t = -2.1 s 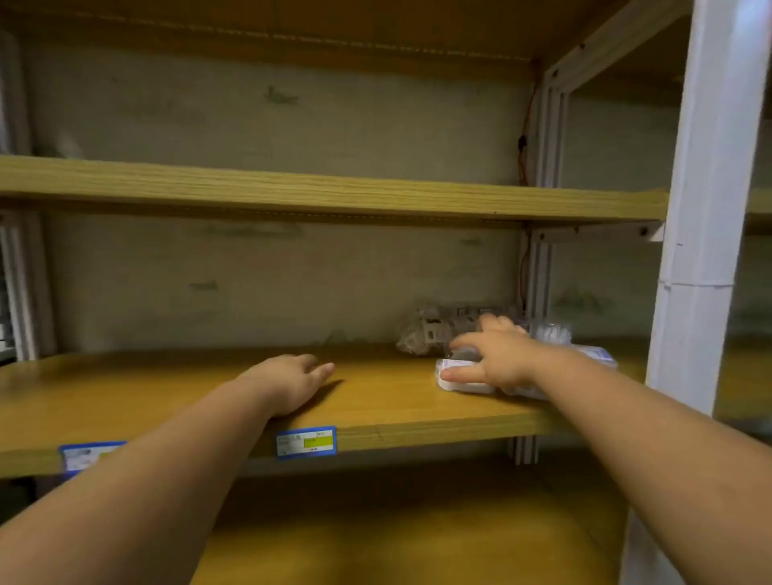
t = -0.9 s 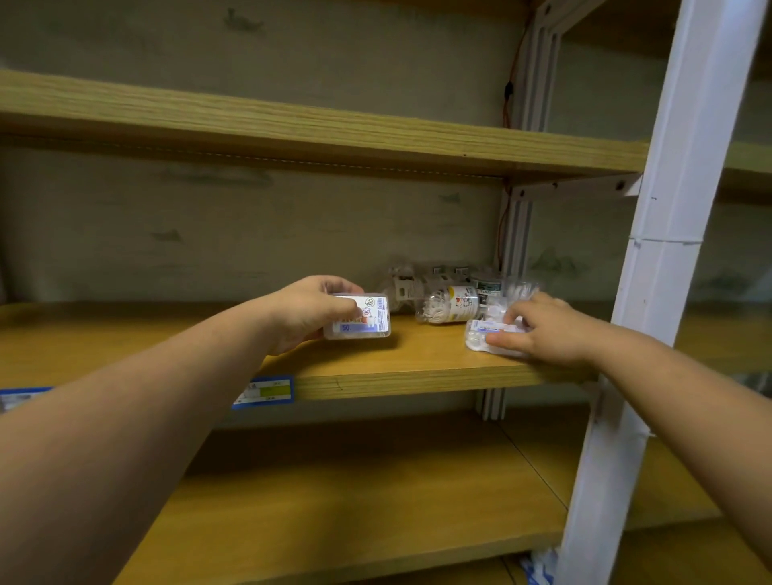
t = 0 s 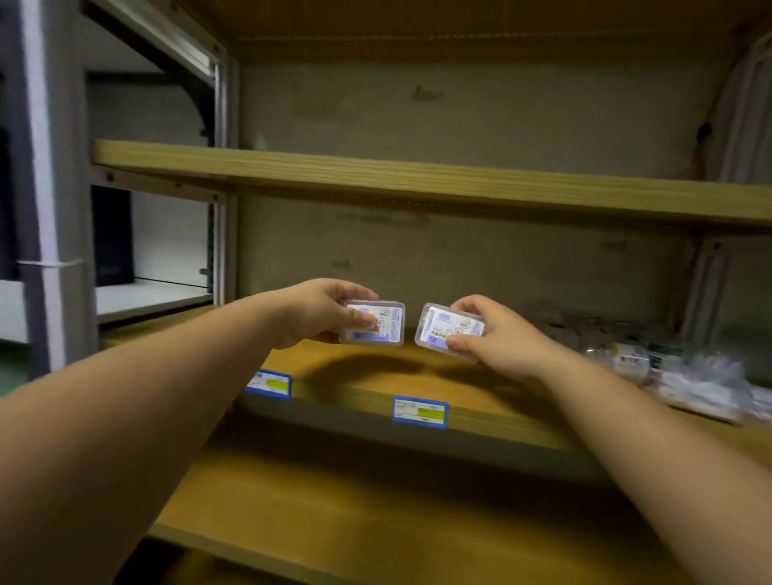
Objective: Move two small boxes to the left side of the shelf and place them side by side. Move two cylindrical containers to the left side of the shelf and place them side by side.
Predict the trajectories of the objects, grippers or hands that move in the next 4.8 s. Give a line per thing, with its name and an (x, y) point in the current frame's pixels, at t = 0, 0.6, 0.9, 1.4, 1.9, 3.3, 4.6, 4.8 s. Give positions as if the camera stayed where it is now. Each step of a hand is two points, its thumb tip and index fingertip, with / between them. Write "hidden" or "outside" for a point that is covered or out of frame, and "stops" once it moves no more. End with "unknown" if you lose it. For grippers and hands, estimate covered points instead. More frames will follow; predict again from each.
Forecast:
small clear box with blue-white label: (373, 322) (247, 274) (261, 299) (259, 297) hidden hidden hidden hidden
small clear box with blue-white label: (450, 330) (309, 292) (308, 296) (288, 301) (249, 295) stops
clear domed container with white label: hidden hidden hidden hidden hidden hidden (511, 298) (485, 301)
clear domed container with white label: (619, 359) hidden hidden hidden hidden hidden (590, 356) (564, 328)
left hand: (371, 324)/(379, 304) (245, 271)/(254, 257) (256, 294)/(268, 282) (264, 281)/(273, 261) (245, 289)/(245, 285) (441, 292)/(443, 275) (521, 307)/(495, 280) (496, 299)/(465, 273)
right hand: (447, 343)/(449, 313) (323, 294)/(332, 276) (323, 296)/(328, 284) (303, 303)/(311, 296) (258, 292)/(271, 285) (524, 328)/(530, 315) (599, 380)/(583, 338) (550, 353)/(563, 315)

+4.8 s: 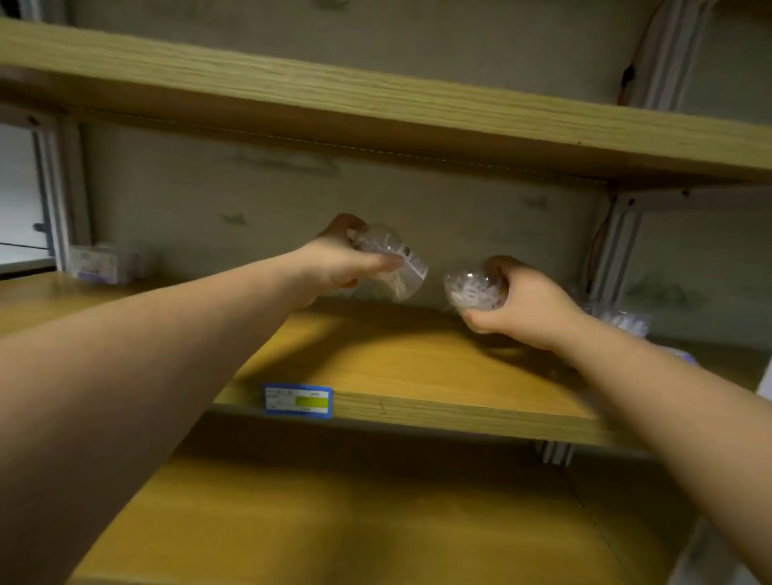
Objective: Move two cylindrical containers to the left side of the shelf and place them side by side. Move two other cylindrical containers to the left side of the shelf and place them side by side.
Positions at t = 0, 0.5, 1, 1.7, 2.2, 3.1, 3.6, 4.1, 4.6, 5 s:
clear domed container with white label: (392, 262) (335, 248) (351, 279) hidden hidden (361, 278) (361, 278) hidden hidden hidden
clear domed container with white label: (474, 291) (383, 296) (394, 303) (337, 284) (339, 290) (341, 281) stops
clear cylindrical container with black label: hidden (570, 321) (570, 321) (570, 321) (570, 321) (570, 321) (552, 333) (466, 328) (336, 325) (165, 289)
clear cylindrical container with black label: hidden (606, 357) (606, 357) (606, 357) (606, 357) (606, 357) (589, 349) (569, 317) (396, 288) (237, 270)
left hand: (401, 258)/(370, 228) (358, 248)/(326, 215) (363, 282)/(341, 248) (343, 267)/(333, 250) (353, 288)/(336, 253) (577, 284)/(584, 276) (604, 310)/(587, 297) (541, 306)/(519, 267) (399, 299)/(394, 279) (196, 252)/(202, 255)
right hand: (460, 319)/(477, 276) (365, 295)/(387, 276) (377, 298)/(398, 283) (323, 283)/(340, 275) (321, 305)/(352, 278) (619, 320)/(635, 305) (575, 373)/(588, 336) (550, 304)/(572, 291) (381, 284)/(406, 266) (229, 269)/(261, 250)

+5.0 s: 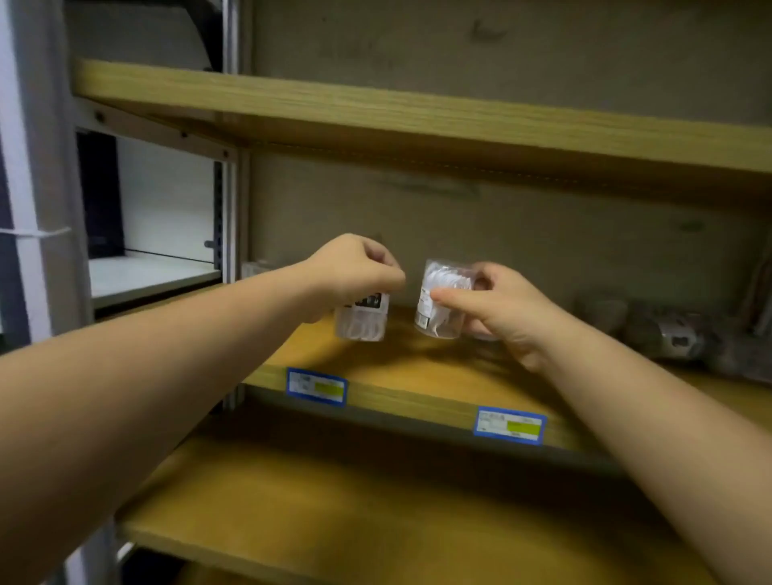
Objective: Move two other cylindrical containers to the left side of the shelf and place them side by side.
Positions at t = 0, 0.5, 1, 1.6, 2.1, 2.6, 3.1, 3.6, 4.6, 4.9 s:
clear cylindrical container with black label: (363, 312) (333, 297) (323, 295) (322, 291) (333, 266) (358, 254) (358, 277) (353, 299) (352, 293) (359, 294)
clear cylindrical container with black label: (443, 299) (382, 283) (367, 290) stops
left hand: (399, 280)/(401, 282) (375, 276)/(371, 266) (370, 271)/(352, 264) (361, 273)/(349, 272) (350, 228)/(344, 240) (347, 234)/(357, 245) (356, 275)/(362, 266) (352, 305)/(353, 285) (359, 315)/(348, 290) (413, 254)/(406, 228)
right hand: (432, 298)/(446, 279) (374, 273)/(382, 273) (366, 285)/(381, 261) (359, 285)/(375, 265) (380, 261)/(375, 240) (377, 242)/(371, 252) (360, 247)/(374, 244) (356, 303)/(362, 290) (353, 310)/(378, 298) (420, 294)/(428, 277)

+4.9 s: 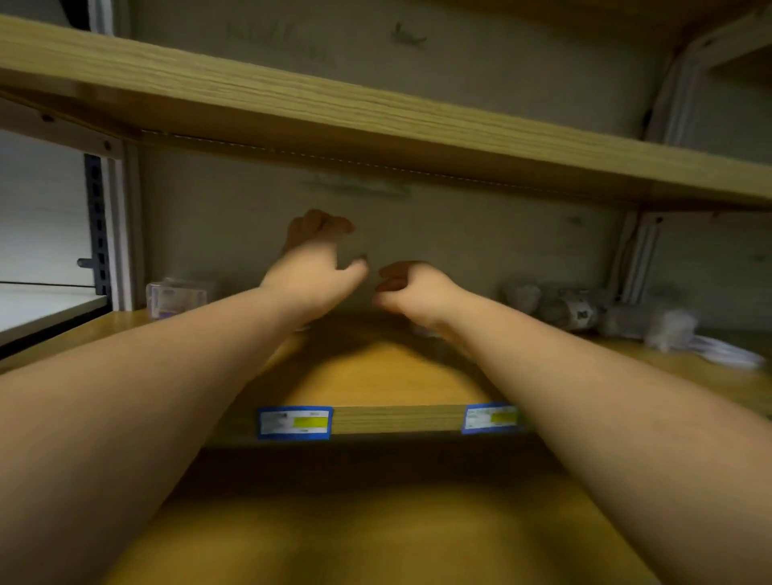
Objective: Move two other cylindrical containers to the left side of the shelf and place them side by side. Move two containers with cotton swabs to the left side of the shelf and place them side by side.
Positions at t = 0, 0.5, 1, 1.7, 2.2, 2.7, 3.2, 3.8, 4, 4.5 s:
domed cotton swab container with cartoon label: (569, 310) (569, 310) (577, 309) (588, 312) (534, 306) (323, 288) (204, 310) (293, 253) (396, 262) (449, 324)
clear cylindrical cotton swab container: (671, 330) (671, 330) (663, 327) (654, 322) (581, 309) (399, 301) (290, 317) stops
left hand: (366, 258)/(352, 230) (535, 298)/(525, 289) (603, 329)/(570, 284) (619, 300)/(578, 287) (577, 298)/(528, 282) (364, 287)/(325, 271) (239, 302)/(208, 290) (315, 233)/(304, 232) (417, 248)/(405, 246) (473, 324)/(446, 312)
right hand: (373, 298)/(376, 280) (626, 297)/(617, 289) (650, 322)/(647, 305) (639, 329)/(650, 313) (572, 303)/(572, 274) (383, 302)/(397, 283) (275, 320)/(300, 298) (333, 253)/(334, 257) (411, 252)/(403, 248) (464, 333)/(460, 303)

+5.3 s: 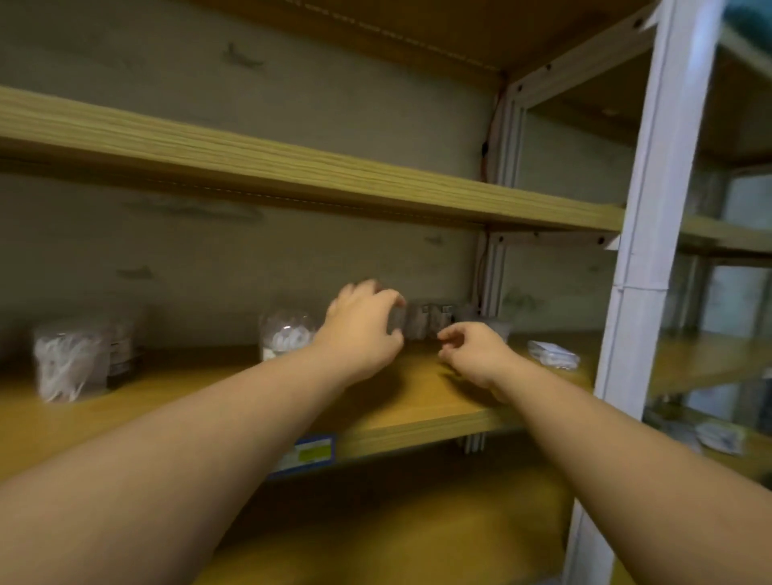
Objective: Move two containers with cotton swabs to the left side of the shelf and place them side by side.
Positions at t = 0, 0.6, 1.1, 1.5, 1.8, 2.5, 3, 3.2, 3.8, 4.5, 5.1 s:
cylindrical cotton swab container with barcode: (417, 321) (417, 321) (416, 331) (416, 334) (418, 337) (419, 323) (343, 319) (233, 332) (1, 387) (40, 385) (49, 383)
cylindrical cotton swab container with barcode: (442, 320) (442, 320) (442, 320) (441, 328) (444, 328) (448, 307) (390, 316) (310, 328) (153, 380) (112, 381) (16, 415)
left hand: (400, 326)/(399, 298) (436, 315)/(422, 288) (450, 318)/(426, 304) (454, 325)/(436, 308) (443, 337)/(432, 308) (436, 323)/(416, 303) (363, 322)/(343, 305) (249, 336)/(237, 317) (8, 395)/outside (8, 391)/(0, 325) outside
right hand: (443, 354)/(440, 339) (470, 319)/(475, 313) (459, 327)/(469, 315) (450, 330)/(458, 307) (444, 332)/(446, 311) (439, 303)/(451, 289) (380, 313)/(375, 298) (282, 328)/(287, 309) (99, 385)/(134, 364) (55, 396)/(109, 358) outside/(31, 380)

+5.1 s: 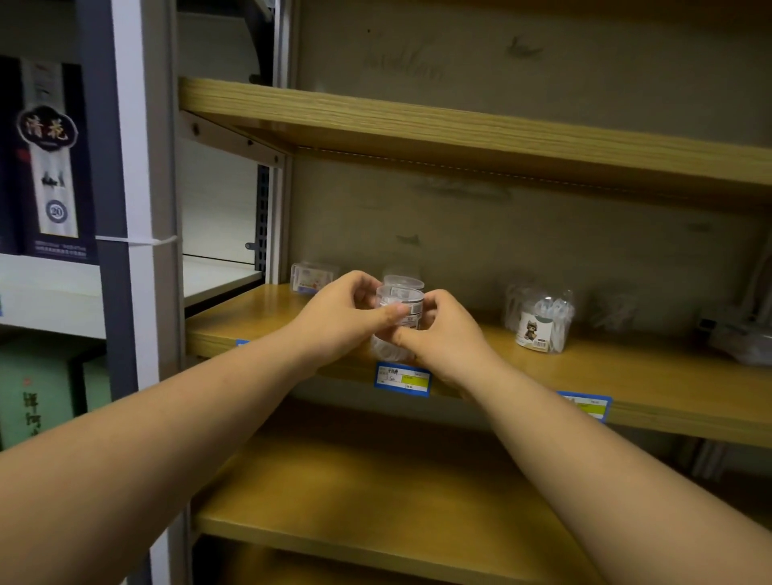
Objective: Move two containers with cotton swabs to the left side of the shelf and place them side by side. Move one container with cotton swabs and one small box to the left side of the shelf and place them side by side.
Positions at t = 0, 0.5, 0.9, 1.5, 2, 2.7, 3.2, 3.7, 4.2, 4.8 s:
domed cotton swab container: (613, 310) (613, 310) (613, 310) (613, 310) (619, 311) (663, 328) (682, 335) (635, 356) (311, 320) (267, 283)
small clear box with blue-white label: hidden hidden hidden hidden (745, 343) (736, 346) (743, 337) (707, 317) (377, 263) (307, 280)
left hand: (409, 309)/(390, 288) (527, 273)/(526, 256) (674, 322)/(685, 311) (653, 315)/(612, 272) (657, 321)/(623, 283) (712, 333)/(665, 274) (736, 313)/(705, 293) (716, 327)/(681, 275) (352, 263)/(336, 205) (281, 263)/(270, 240)
right hand: (378, 326)/(406, 303) (483, 342)/(494, 321) (715, 359)/(700, 348) (745, 348)/(734, 341) (731, 339)/(767, 310) (734, 333)/(732, 334) (743, 324)/(735, 312) (707, 301)/(728, 287) (386, 248)/(393, 230) (315, 265)/(316, 260)

